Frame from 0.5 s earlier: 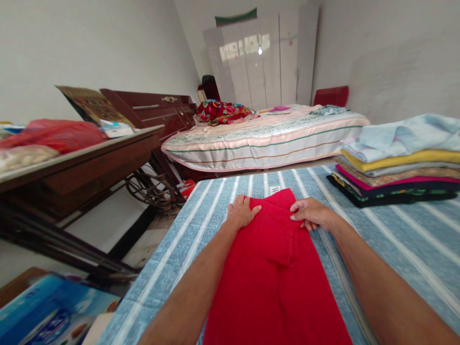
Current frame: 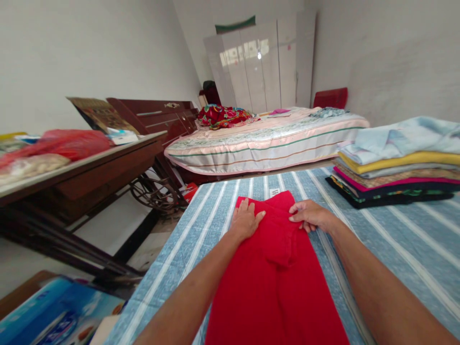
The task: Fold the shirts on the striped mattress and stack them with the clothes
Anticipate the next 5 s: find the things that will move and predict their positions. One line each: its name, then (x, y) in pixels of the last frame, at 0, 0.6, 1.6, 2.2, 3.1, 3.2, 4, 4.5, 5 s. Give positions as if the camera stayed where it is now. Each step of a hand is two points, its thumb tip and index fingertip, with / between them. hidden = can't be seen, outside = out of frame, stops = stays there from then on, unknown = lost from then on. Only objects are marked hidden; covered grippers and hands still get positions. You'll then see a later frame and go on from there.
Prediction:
red shirt: (274, 273) (274, 276) (284, 278) (283, 277) (276, 281) (276, 283) (276, 286) (278, 287) (281, 287)
left hand: (262, 212)/(254, 206) (272, 222)/(264, 212) (294, 230)/(286, 222) (282, 221)/(283, 225) (267, 242)/(273, 242) (266, 251)/(271, 252) (261, 278)/(266, 267) (263, 278)/(269, 267) (270, 286)/(271, 269)
right hand: (290, 220)/(291, 215) (289, 220)/(291, 216) (288, 213)/(289, 215) (290, 209)/(291, 213) (290, 203)/(294, 208) (286, 205)/(288, 209) (288, 265)/(284, 270) (289, 255)/(289, 262) (291, 270)/(294, 283)

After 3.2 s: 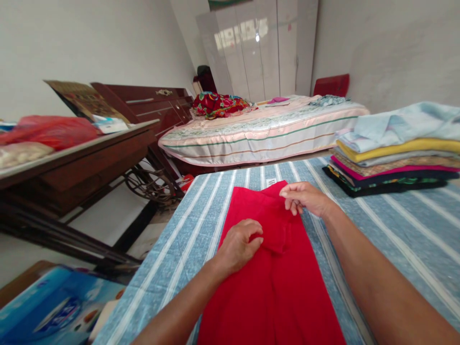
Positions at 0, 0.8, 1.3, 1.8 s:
left hand: (260, 239)/(265, 239) (255, 264)/(260, 254) (256, 264)/(263, 253) (263, 271)/(265, 255)
right hand: (281, 194)/(283, 198) (282, 252)/(278, 256) (282, 242)/(283, 249) (284, 256)/(287, 268)

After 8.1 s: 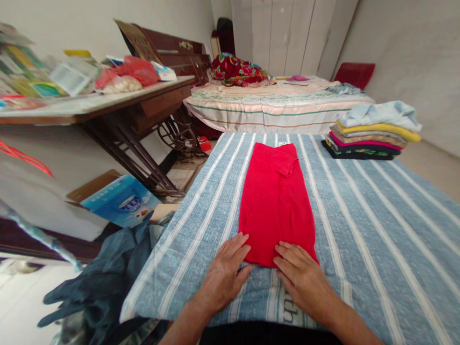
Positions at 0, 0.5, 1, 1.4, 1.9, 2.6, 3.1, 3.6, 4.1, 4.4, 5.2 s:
red shirt: (277, 198) (277, 200) (277, 200) (275, 201) (278, 199) (277, 191) (275, 194) (284, 209) (282, 209) stops
left hand: (247, 266)/(252, 250) (240, 263)/(247, 253) (235, 264)/(251, 254) (244, 256)/(254, 252) (245, 252)/(252, 254) (252, 229)/(256, 229) (244, 241)/(253, 242) unknown
right hand: (283, 269)/(272, 262) (284, 269)/(274, 262) (284, 268)/(272, 261) (281, 265)/(270, 258) (282, 266)/(271, 257) (288, 247)/(279, 236) (289, 246)/(278, 238) (315, 271)/(305, 268) (309, 266)/(321, 279) (289, 205)/(291, 205) (284, 202)/(289, 200)

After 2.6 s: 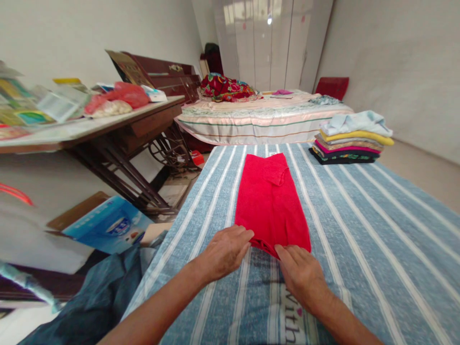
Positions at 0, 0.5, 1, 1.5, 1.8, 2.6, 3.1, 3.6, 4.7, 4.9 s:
red shirt: (270, 202) (269, 206) (276, 221) (275, 221) (276, 220) (275, 219) (274, 218) (277, 216) (276, 210) (278, 210)
left hand: (248, 244)/(252, 244) (240, 257)/(250, 258) unknown
right hand: (285, 259)/(276, 249) (287, 259)/(275, 251) (310, 284)/(302, 282) (306, 278)/(319, 291) (283, 216)/(286, 216) (279, 212)/(284, 209) (287, 209)/(291, 207) (289, 208)/(292, 206) (308, 200)/(308, 199) (302, 215)/(295, 208)

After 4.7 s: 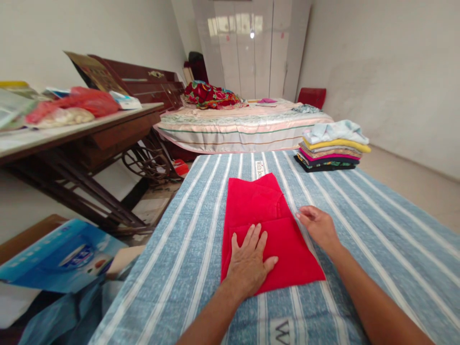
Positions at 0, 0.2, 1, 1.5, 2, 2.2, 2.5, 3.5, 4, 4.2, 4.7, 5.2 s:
red shirt: (264, 228) (266, 229) (265, 233) (265, 234) (266, 237) (266, 237) (266, 237) (264, 235) (256, 228) (259, 224) (260, 220) (261, 219)
left hand: (276, 258)/(268, 234) (275, 258)/(267, 234) (261, 255)/(258, 235) (257, 258)/(251, 235) (240, 251)/(239, 235) (226, 252)/(229, 238) (226, 266)/(230, 250) (231, 275)/(238, 271) (238, 269)/(241, 245) (245, 262)/(246, 236) (243, 245)/(249, 230) (242, 237)/(243, 239)
right hand: (297, 215)/(298, 214) (292, 234)/(285, 225) (294, 238)/(286, 227) (302, 235)/(292, 227) (301, 237)/(294, 231) (301, 238)/(295, 232) (302, 240)/(296, 233) (294, 278)/(274, 259) unknown

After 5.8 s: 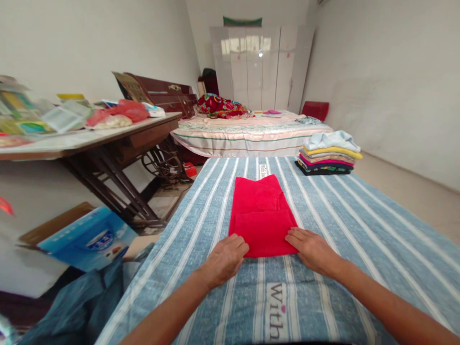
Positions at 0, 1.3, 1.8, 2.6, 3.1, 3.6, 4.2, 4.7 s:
red shirt: (262, 218) (262, 221) (263, 224) (262, 222) (259, 202) stops
left hand: (241, 257)/(245, 258) (225, 247)/(238, 231) (232, 233)/(243, 220) (237, 225)/(243, 220) (239, 205)/(238, 213) (239, 199)/(239, 204) (238, 195)/(235, 197) (238, 193)/(235, 194)
right hand: (300, 247)/(285, 241) (307, 245)/(293, 236) (295, 231)/(283, 221) (292, 228)/(284, 223) (283, 201)/(284, 207) (274, 194)/(274, 199) (275, 194)/(274, 197) unknown

